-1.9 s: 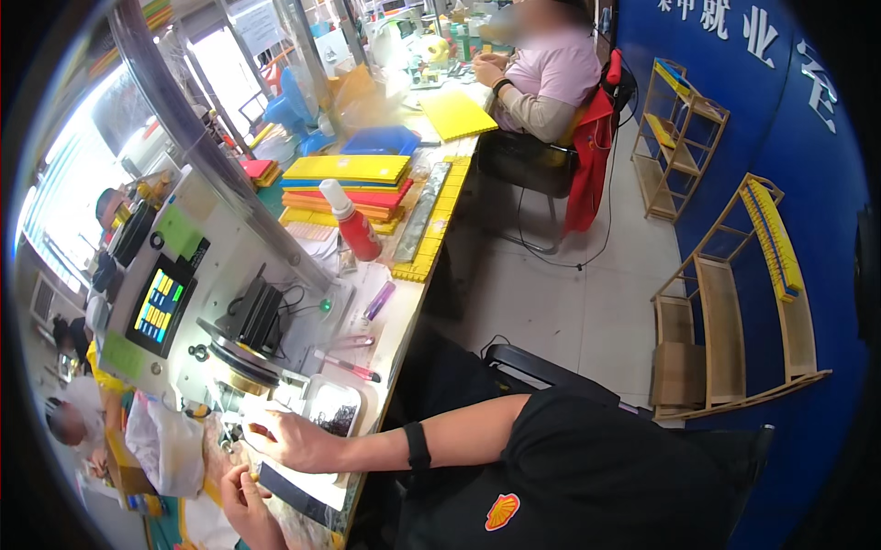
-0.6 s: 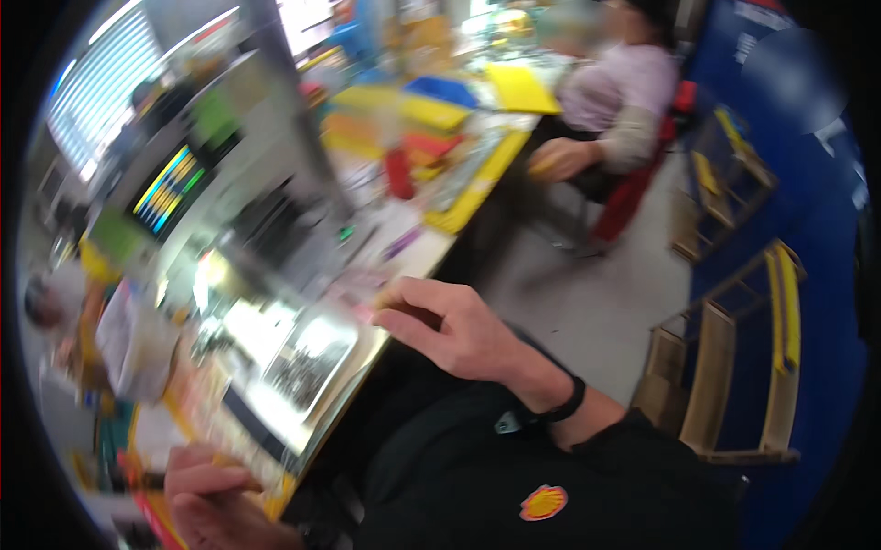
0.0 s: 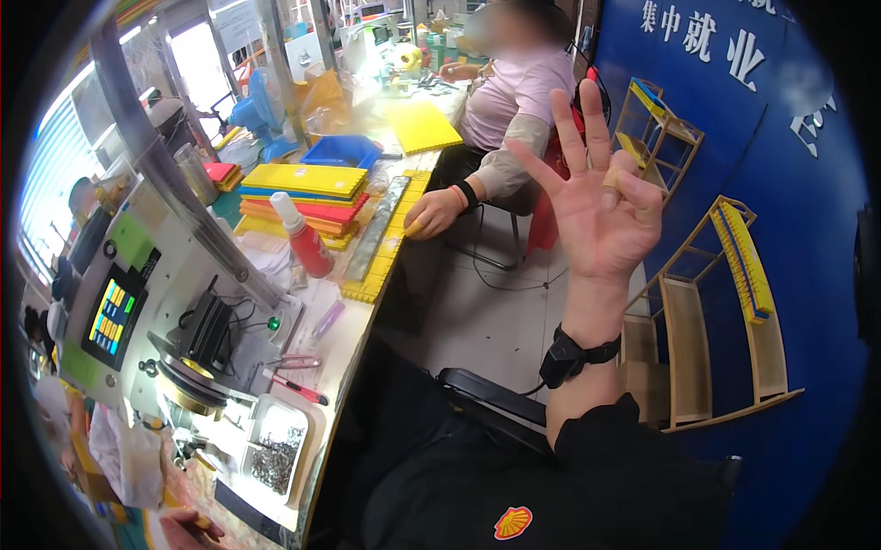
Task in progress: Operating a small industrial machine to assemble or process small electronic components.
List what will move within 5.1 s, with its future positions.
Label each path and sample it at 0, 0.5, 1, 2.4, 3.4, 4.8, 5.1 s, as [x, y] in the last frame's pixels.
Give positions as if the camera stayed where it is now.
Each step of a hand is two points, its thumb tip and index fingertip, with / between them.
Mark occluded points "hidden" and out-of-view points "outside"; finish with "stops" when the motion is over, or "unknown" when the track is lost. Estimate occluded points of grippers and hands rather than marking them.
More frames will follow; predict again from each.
left hand: [163, 519]/[192, 511] [158, 512]/[183, 503] [160, 511]/[155, 497] [370, 326]/[380, 289] [388, 332]/[383, 331] [389, 320]/[386, 320] [365, 315]/[364, 312]
right hand: [631, 178]/[623, 204] [276, 403]/[278, 429] [366, 365]/[364, 379] [431, 213]/[436, 208] [397, 324]/[390, 307] [411, 318]/[408, 313] [442, 268]/[433, 242]

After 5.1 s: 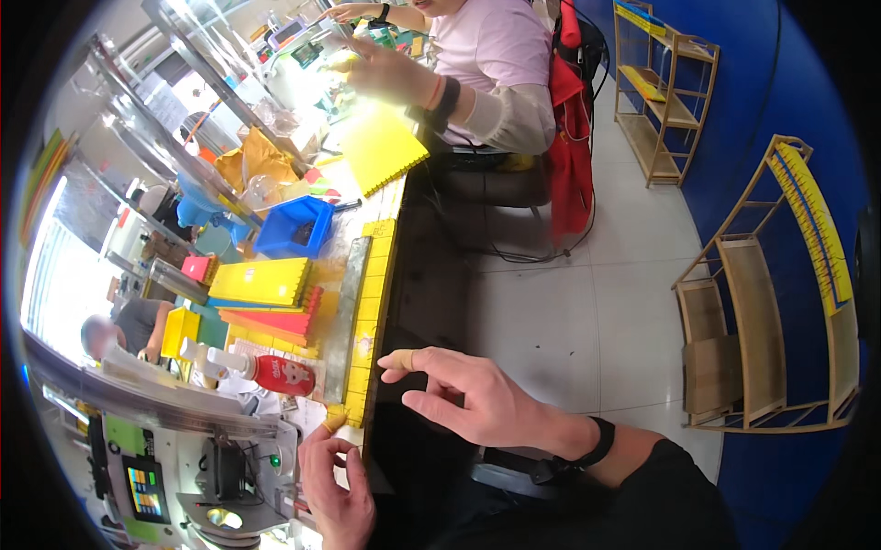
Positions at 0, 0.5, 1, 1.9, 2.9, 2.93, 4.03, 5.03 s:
left hand: [350, 451]/[348, 449] [359, 466]/[347, 418] [361, 474]/[348, 417] [381, 450]/[370, 432] [342, 491]/[335, 486] [344, 488]/[337, 483] [364, 468]/[358, 425] outside
right hand: [413, 400]/[394, 365] [418, 416]/[402, 400] [429, 401]/[414, 394] [399, 437]/[382, 425] [367, 483]/[357, 472] [369, 481]/[359, 470] [395, 311]/[396, 303] [404, 537]/[414, 532]

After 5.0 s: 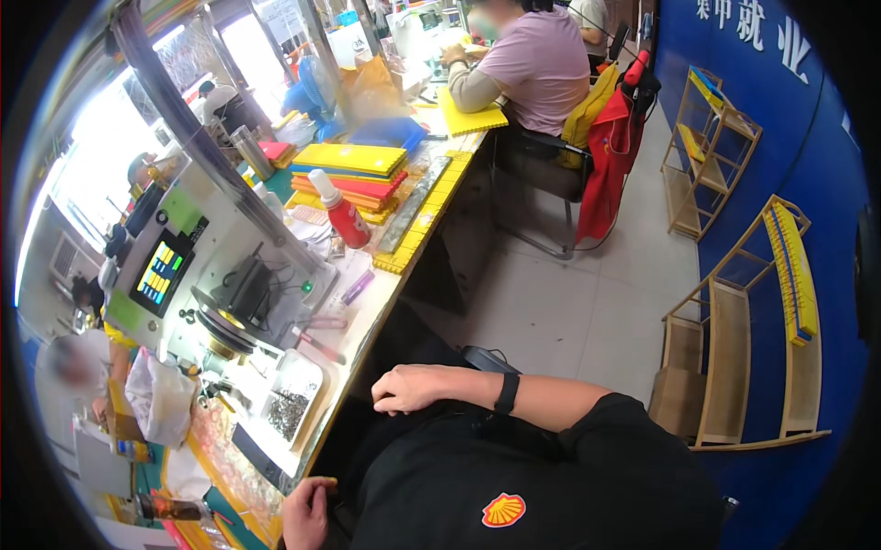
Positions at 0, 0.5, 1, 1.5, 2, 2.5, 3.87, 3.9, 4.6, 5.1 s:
left hand: [324, 487]/[330, 479] [308, 486]/[317, 482] [255, 471]/[260, 464] [251, 475]/[251, 468] [238, 469]/[236, 463] [241, 473]/[238, 466] [251, 478]/[237, 467] [251, 478]/[238, 467] [253, 485]/[240, 468] [254, 486]/[242, 469]
right hand: [380, 407]/[388, 410] [388, 397]/[391, 402] [356, 317]/[356, 324] [350, 317]/[352, 316] [345, 321]/[352, 319] stops

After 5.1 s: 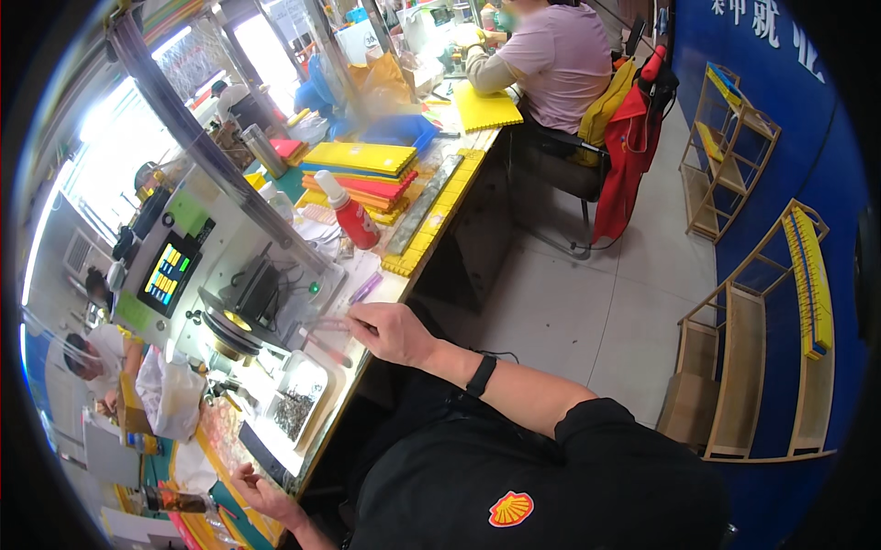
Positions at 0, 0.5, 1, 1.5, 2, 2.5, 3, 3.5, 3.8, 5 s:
small metal hook with thin line: hidden hidden hidden hidden hidden hidden hidden [387, 325] [401, 326] [458, 215]
left hand: [260, 482]/[248, 465] [262, 481]/[250, 467] [251, 474]/[250, 468] [250, 469]/[252, 465] [254, 473]/[251, 471] [285, 458]/[286, 451] [307, 449]/[305, 444] [381, 373]/[372, 351] [401, 341]/[391, 317] [359, 322]/[356, 319]
right hand: [351, 324]/[362, 324] [353, 323]/[358, 322] [353, 325]/[361, 325] [353, 322]/[361, 322] [350, 322]/[360, 323] [500, 163]/[504, 151] [508, 143]/[505, 131] [395, 327]/[392, 320] [408, 313]/[404, 318] [462, 220]/[465, 215]

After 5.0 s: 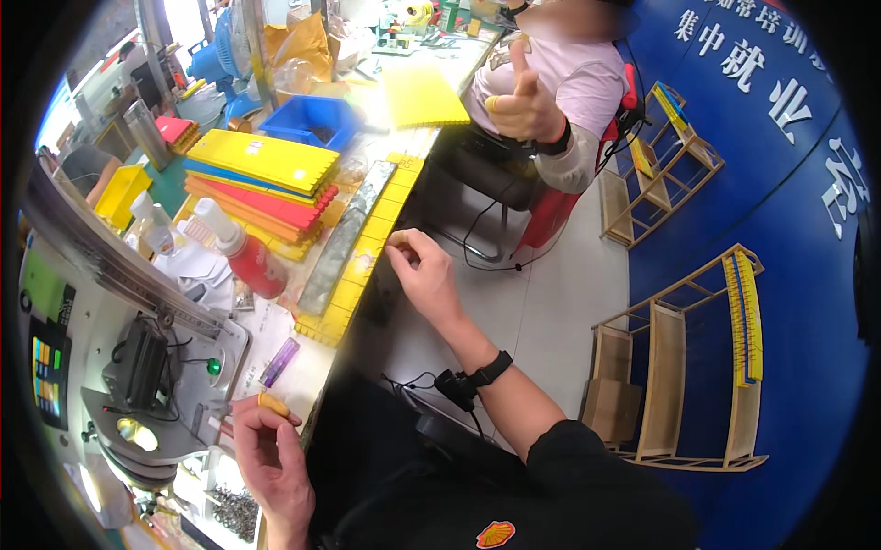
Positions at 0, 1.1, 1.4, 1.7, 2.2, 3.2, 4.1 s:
small metal hook with thin line: [387, 243] [250, 484] [171, 525] [146, 526] [149, 520] [414, 274] [387, 238]
left hand: [290, 425]/[285, 420] [208, 506]/[205, 500] [169, 528]/[167, 521] [146, 534]/[145, 527] [142, 531]/[146, 525] [300, 443]/[301, 437] [337, 349]/[330, 342]
right hand: [392, 251]/[395, 243] [260, 476]/[251, 468] [182, 528]/[169, 523] [152, 525]/[142, 519] [161, 519]/[155, 510] [421, 279]/[422, 272] [395, 238]/[397, 234]

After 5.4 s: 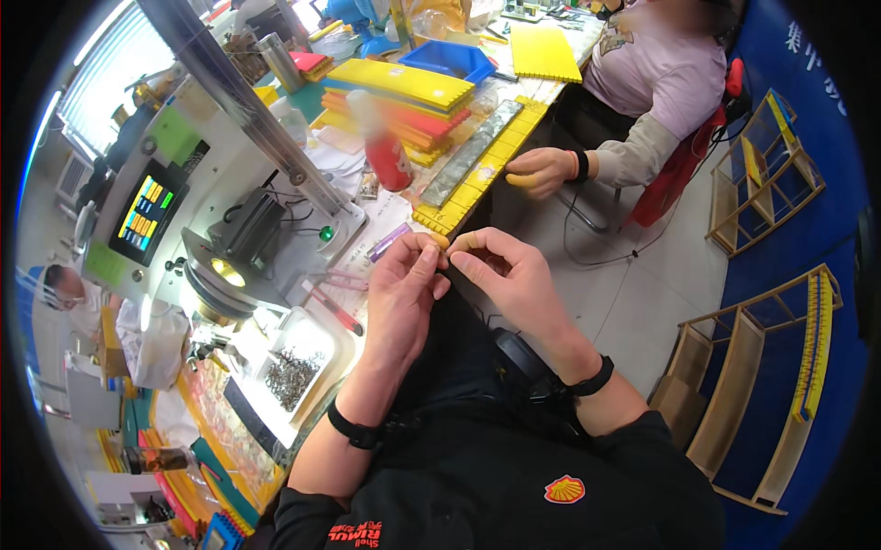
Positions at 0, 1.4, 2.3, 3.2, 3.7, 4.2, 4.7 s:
left hand: [428, 245]/[435, 247] [234, 420]/[238, 416] [232, 436]/[234, 432] [235, 444]/[231, 437] [228, 436]/[225, 430] stops
right hand: [460, 258]/[455, 248] [546, 170]/[543, 161] [731, 170]/[713, 145] [714, 158]/[693, 140] [729, 169]/[710, 155] [725, 170]/[706, 158] [723, 171]/[703, 159]

